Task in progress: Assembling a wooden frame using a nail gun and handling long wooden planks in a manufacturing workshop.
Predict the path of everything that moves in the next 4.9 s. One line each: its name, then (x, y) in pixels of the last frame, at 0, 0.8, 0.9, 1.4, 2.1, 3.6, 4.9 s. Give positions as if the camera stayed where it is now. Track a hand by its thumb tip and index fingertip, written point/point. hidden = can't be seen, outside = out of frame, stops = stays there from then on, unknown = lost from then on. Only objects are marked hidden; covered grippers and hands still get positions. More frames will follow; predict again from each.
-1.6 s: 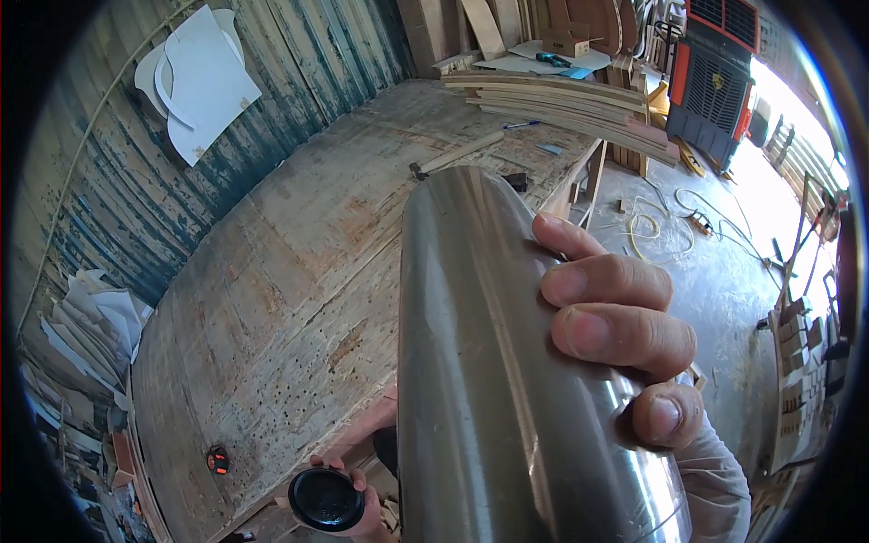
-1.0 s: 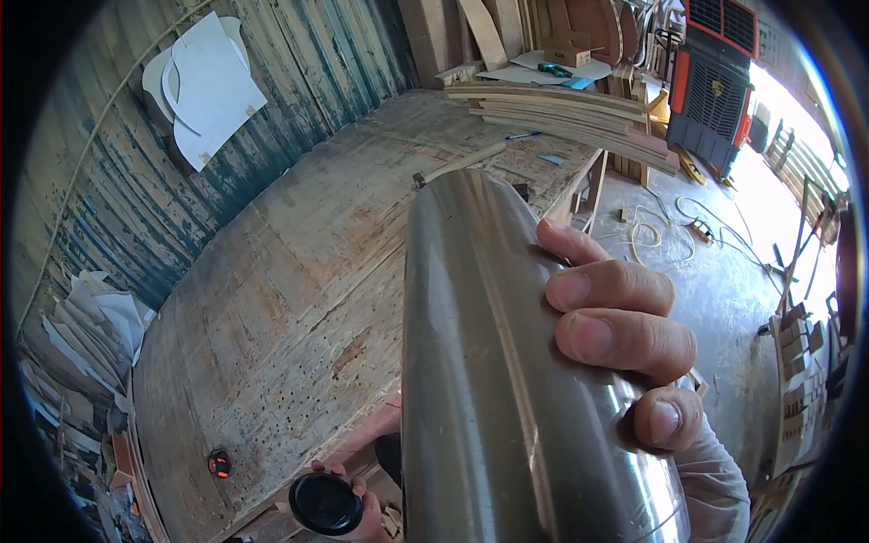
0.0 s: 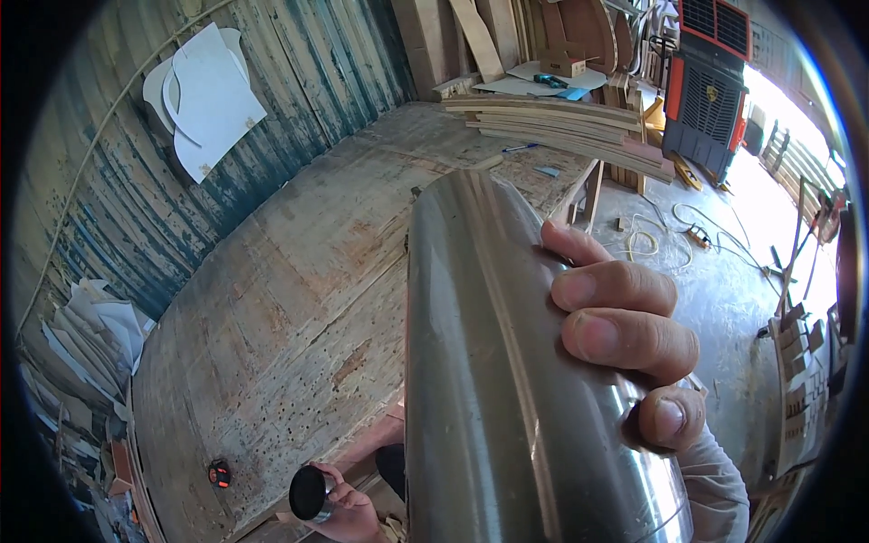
stainless steel thermos: (530, 373) (513, 400) (490, 390) (485, 425) (486, 431) (502, 439) hidden
steel thermos lid with black lining: (312, 494) (332, 470) (378, 444) (464, 413) (452, 426) (483, 446) hidden
left hand: (278, 522)/(302, 469) (329, 509)/(304, 412) (423, 490)/(348, 397) (481, 425)/(437, 387) (467, 441)/(432, 405) (481, 467)/(496, 418) unknown
right hand: (610, 444)/(631, 452) (511, 429)/(509, 334) (498, 439)/(498, 351) (486, 453)/(473, 396) (477, 458)/(466, 404) (502, 460)/(483, 415) (590, 225)/(587, 216)

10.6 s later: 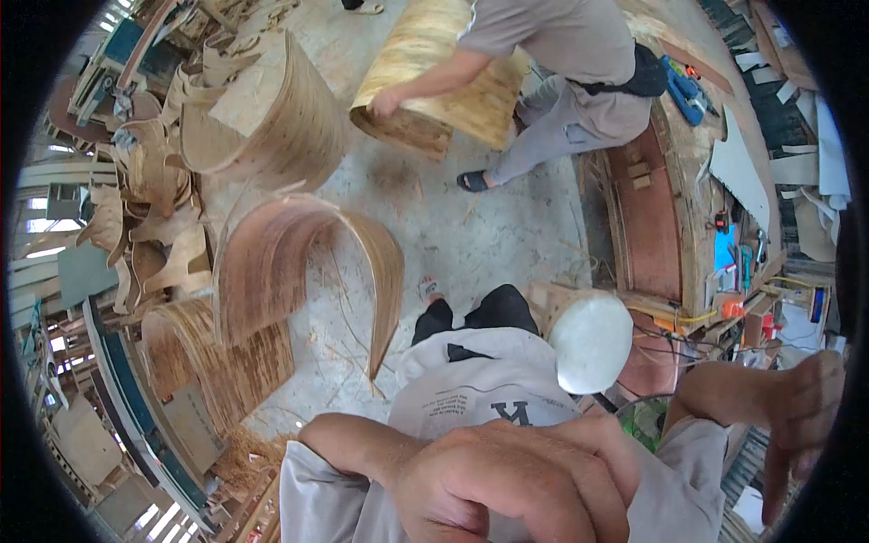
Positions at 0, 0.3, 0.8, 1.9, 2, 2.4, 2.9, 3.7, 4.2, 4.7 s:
curved plywood panel: (272, 136) (272, 136) (272, 136) (212, 115) (210, 124) (244, 81) hidden hidden hidden hidden
left hand: outside (736, 349)/(742, 322) (359, 22)/(362, 4) (250, 59)/(248, 69) (238, 71)/(235, 80) (235, 64)/(221, 73) outside outside outside outside
right hand: (774, 495)/(797, 450) (748, 253)/(745, 205) (497, 126)/(497, 118) (372, 6)/(383, 9) (385, 6)/(395, 9) outside outside outside outside outside

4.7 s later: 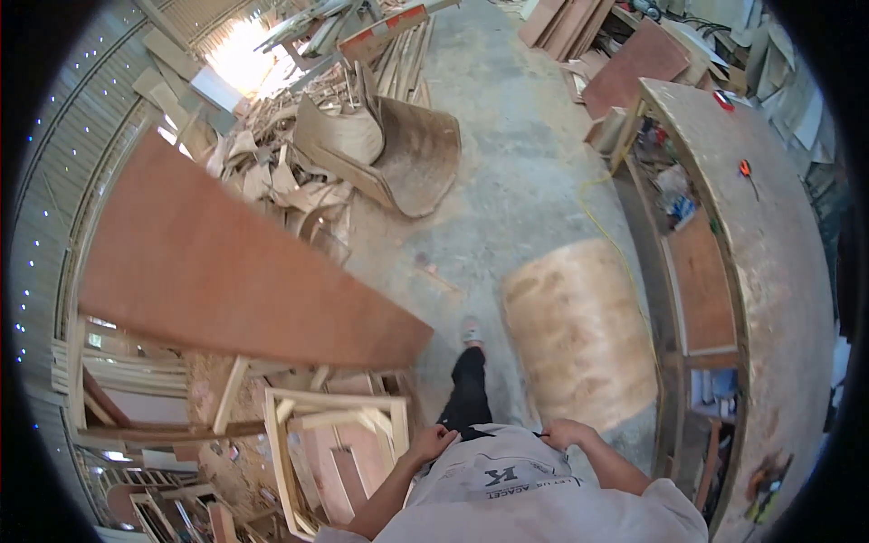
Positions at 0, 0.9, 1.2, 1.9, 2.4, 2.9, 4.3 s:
left hand: (458, 432)/(447, 436) (472, 122)/(466, 134) (487, 70)/(483, 80) (497, 25)/(496, 31) (489, 4)/(487, 7) outside outside
right hand: (541, 441)/(546, 443) (543, 113)/(551, 119) (548, 83)/(553, 87) (533, 16)/(537, 19) outside/(525, 3) outside outside

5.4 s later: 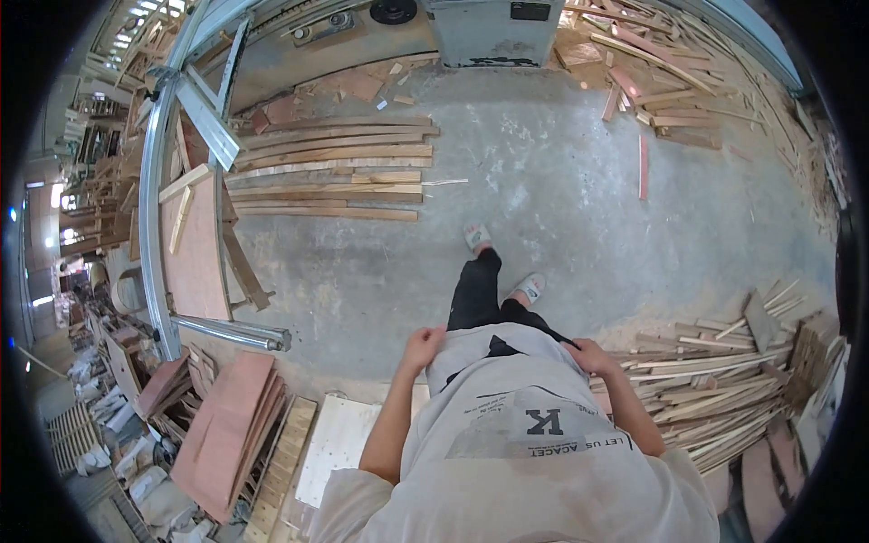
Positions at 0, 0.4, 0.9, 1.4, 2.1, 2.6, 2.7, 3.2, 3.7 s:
long brown wooden plank: (333, 121) (333, 121) (333, 121) (360, 120) (354, 119) (342, 115) (339, 118) (347, 113) (347, 113)
long golden wooden plank: (333, 132) (333, 132) (333, 132) (333, 132) (333, 132) (333, 132) (333, 132) (348, 131) (352, 129)
left hand: (442, 326)/(437, 335) (478, 272)/(478, 280) (503, 205)/(505, 224) (468, 139)/(470, 142) (448, 130)/(453, 130) stops
right hand: (563, 344)/(569, 351) (581, 261)/(597, 271) (553, 135)/(577, 139) (431, 124)/(437, 117) (413, 124)/(420, 118) (408, 117)/(414, 110) (409, 118)/(414, 111) (415, 132)/(417, 122) (415, 132)/(414, 122)

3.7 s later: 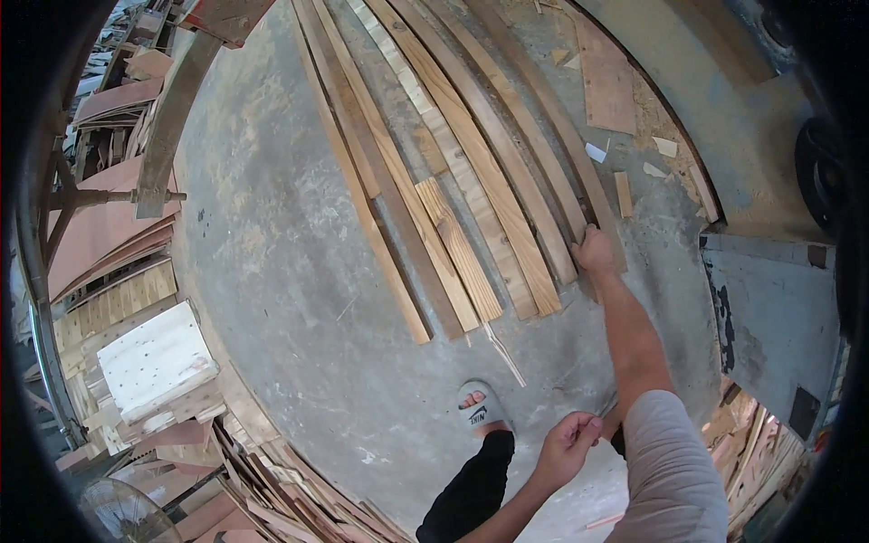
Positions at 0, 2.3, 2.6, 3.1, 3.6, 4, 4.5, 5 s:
right hand: (575, 248)/(591, 233) (773, 500)/(764, 492) unknown

